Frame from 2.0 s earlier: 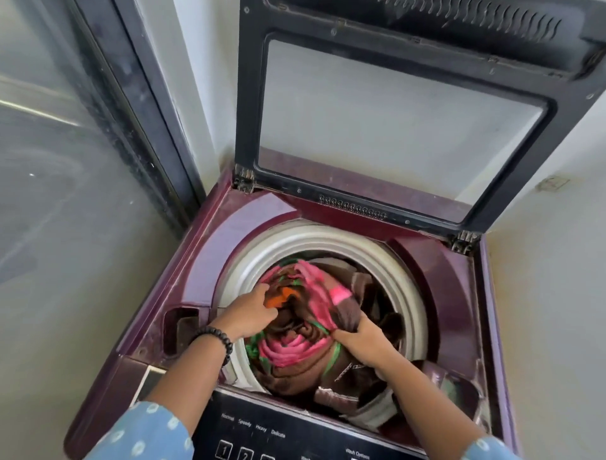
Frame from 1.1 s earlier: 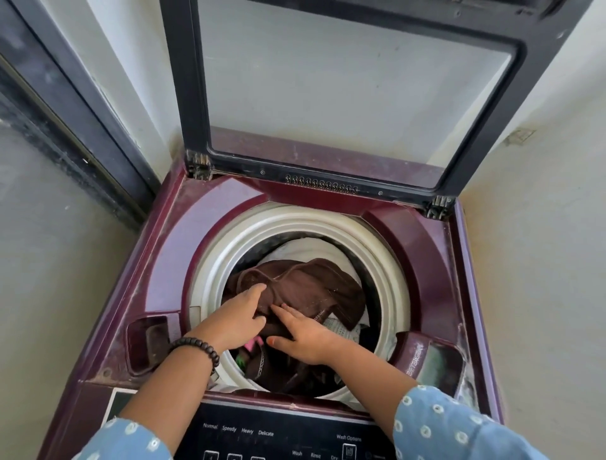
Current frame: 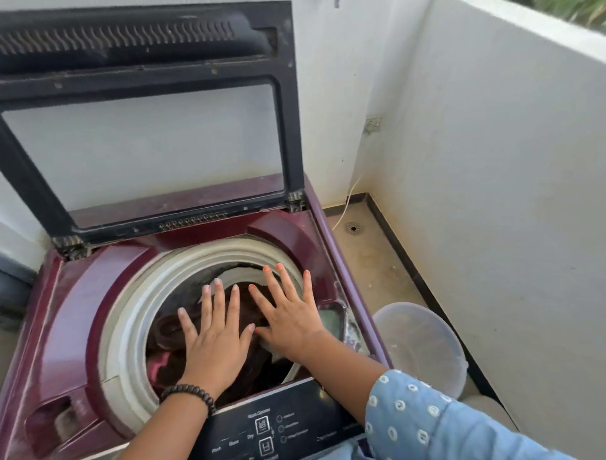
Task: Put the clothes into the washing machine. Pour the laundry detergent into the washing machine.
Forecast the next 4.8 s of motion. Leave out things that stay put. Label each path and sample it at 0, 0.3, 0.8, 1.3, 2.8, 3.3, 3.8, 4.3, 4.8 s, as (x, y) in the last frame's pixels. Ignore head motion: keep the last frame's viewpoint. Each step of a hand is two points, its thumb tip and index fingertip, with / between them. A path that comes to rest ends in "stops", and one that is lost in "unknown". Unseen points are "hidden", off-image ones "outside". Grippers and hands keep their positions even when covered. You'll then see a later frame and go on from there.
metal spoon: hidden hidden hidden outside outside outside outside outside (580, 281)
left hand: (253, 321)/(231, 284) (290, 302)/(264, 264) (386, 278)/(354, 246) (594, 278)/(543, 229) outside outside outside outside (594, 281)/(568, 275)
right hand: (253, 324)/(252, 281) (289, 305)/(288, 261) (392, 281)/(398, 242) (583, 278)/(577, 243) outside outside outside outside outside

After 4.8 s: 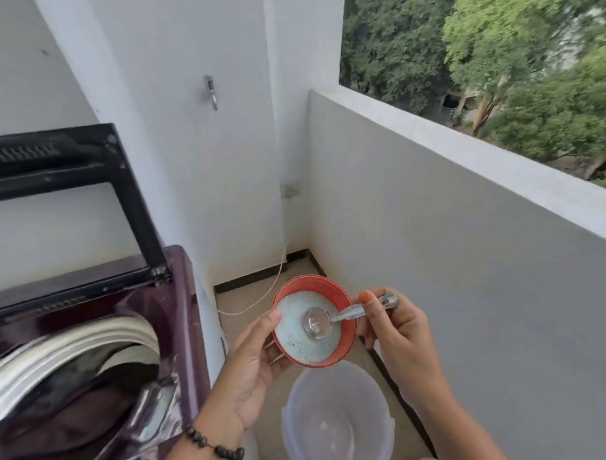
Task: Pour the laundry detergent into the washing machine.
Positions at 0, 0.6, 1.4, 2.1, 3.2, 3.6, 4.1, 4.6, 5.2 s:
red and green detergent tub: (313, 321) (151, 360) (22, 410) (64, 419) (74, 401) (68, 410) (66, 418) (68, 421) (74, 427)
metal spoon: (343, 316) (182, 361) (118, 417) (158, 417) (202, 389) (202, 401) (211, 398) (210, 400) (149, 409)
left hand: (281, 318)/(291, 313) (121, 350)/(154, 340) (10, 397)/(35, 382) (41, 404)/(76, 399) (38, 400)/(64, 391) (37, 405)/(63, 395) (41, 412)/(61, 401) (40, 414)/(65, 402) (45, 418)/(72, 407)
right hand: (367, 295)/(352, 308) (168, 379)/(154, 374) (91, 423)/(74, 424) (143, 412)/(121, 420) (172, 375)/(150, 389) (164, 386)/(131, 403) (161, 393)/(138, 405) (156, 396)/(133, 409) (99, 436)/(90, 420)

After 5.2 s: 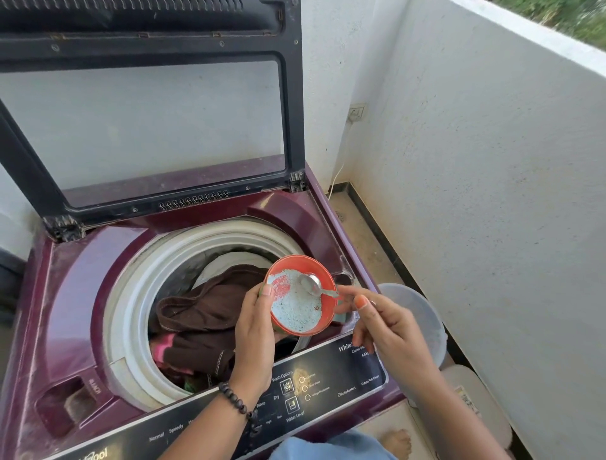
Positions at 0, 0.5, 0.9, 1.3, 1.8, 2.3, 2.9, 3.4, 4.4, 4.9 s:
red and green detergent tub: (300, 296) (305, 297) (309, 300) (291, 288) (288, 289) (291, 290) (290, 291) (291, 291) (293, 292) (301, 300)
metal spoon: (329, 292) (321, 316) (334, 311) (379, 282) (382, 291) (387, 294) (381, 293) (377, 289) (334, 290) (325, 311)
left hand: (263, 287)/(276, 281) (273, 290)/(282, 278) (276, 290)/(288, 280) (259, 284)/(267, 275) (255, 284)/(264, 276) (258, 286)/(264, 277) (258, 286)/(267, 279) (260, 286)/(266, 278) (263, 286)/(270, 279) (262, 287)/(281, 284)
right hand: (359, 301)/(338, 288) (361, 302)/(333, 307) (374, 298)/(351, 303) (425, 279)/(396, 279) (420, 276)/(397, 283) (423, 276)/(399, 286) (410, 275)/(388, 289) (399, 279)/(380, 285) (363, 288)/(342, 283) (358, 294)/(334, 302)

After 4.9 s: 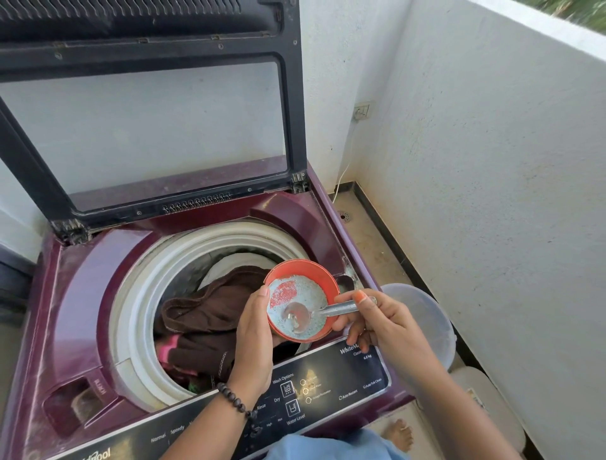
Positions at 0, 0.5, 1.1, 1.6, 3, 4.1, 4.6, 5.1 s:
red and green detergent tub: (301, 301) (300, 305) (346, 272) (460, 234) outside outside outside outside
metal spoon: (324, 311) (302, 316) (334, 284) outside stops
left hand: (262, 287)/(281, 285) (264, 286)/(289, 287) (313, 261)/(339, 262) (439, 222)/(448, 224) outside outside outside (561, 246)/(528, 217)
right hand: (357, 295)/(334, 303) (341, 294)/(321, 306) (388, 278)/(409, 215) (474, 270)/(522, 175) outside outside outside outside

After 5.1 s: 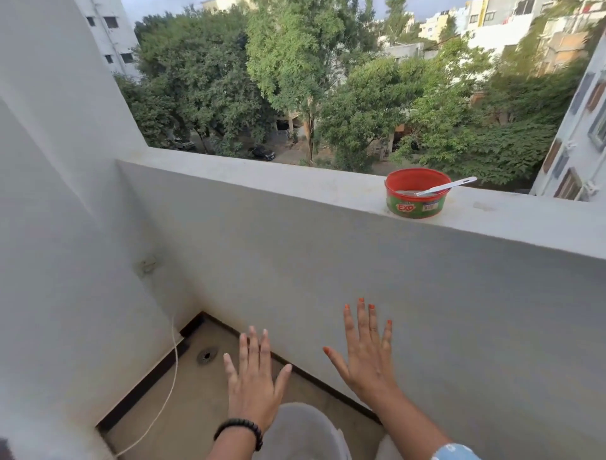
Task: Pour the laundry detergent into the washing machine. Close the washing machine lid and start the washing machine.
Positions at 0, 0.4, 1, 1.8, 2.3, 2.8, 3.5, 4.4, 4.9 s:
left hand: (285, 359)/(261, 337) (245, 419)/(218, 390) (193, 452)/(162, 431) outside outside outside outside unknown
right hand: (328, 341)/(349, 310) (287, 407)/(301, 368) (209, 458)/(227, 406) outside outside outside outside outside unknown

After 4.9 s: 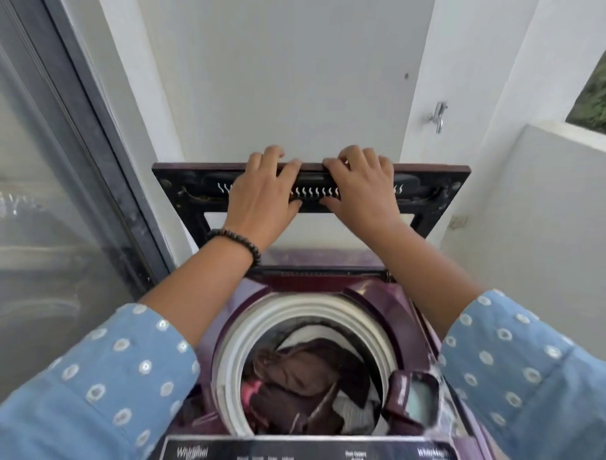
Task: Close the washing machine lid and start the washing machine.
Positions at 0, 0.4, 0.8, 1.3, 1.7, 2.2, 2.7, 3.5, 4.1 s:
washing machine lid with window: (311, 226) (312, 240) (311, 277) (313, 319) (312, 333) (309, 332) (307, 334) (308, 335) (315, 340)
left hand: (299, 199)/(293, 163) (303, 236)/(291, 210) (312, 299)/(307, 268) (316, 404)/(298, 373) (321, 403)/(293, 421) (314, 411)/(294, 420) (313, 410)/(295, 419) (307, 401)/(291, 424) (289, 392)/(297, 397)
right hand: (327, 202)/(333, 167) (329, 236)/(341, 213) (319, 290)/(334, 277) (310, 400)/(331, 378) (302, 419)/(337, 418) (307, 398)/(327, 420) (313, 400)/(332, 425) stops

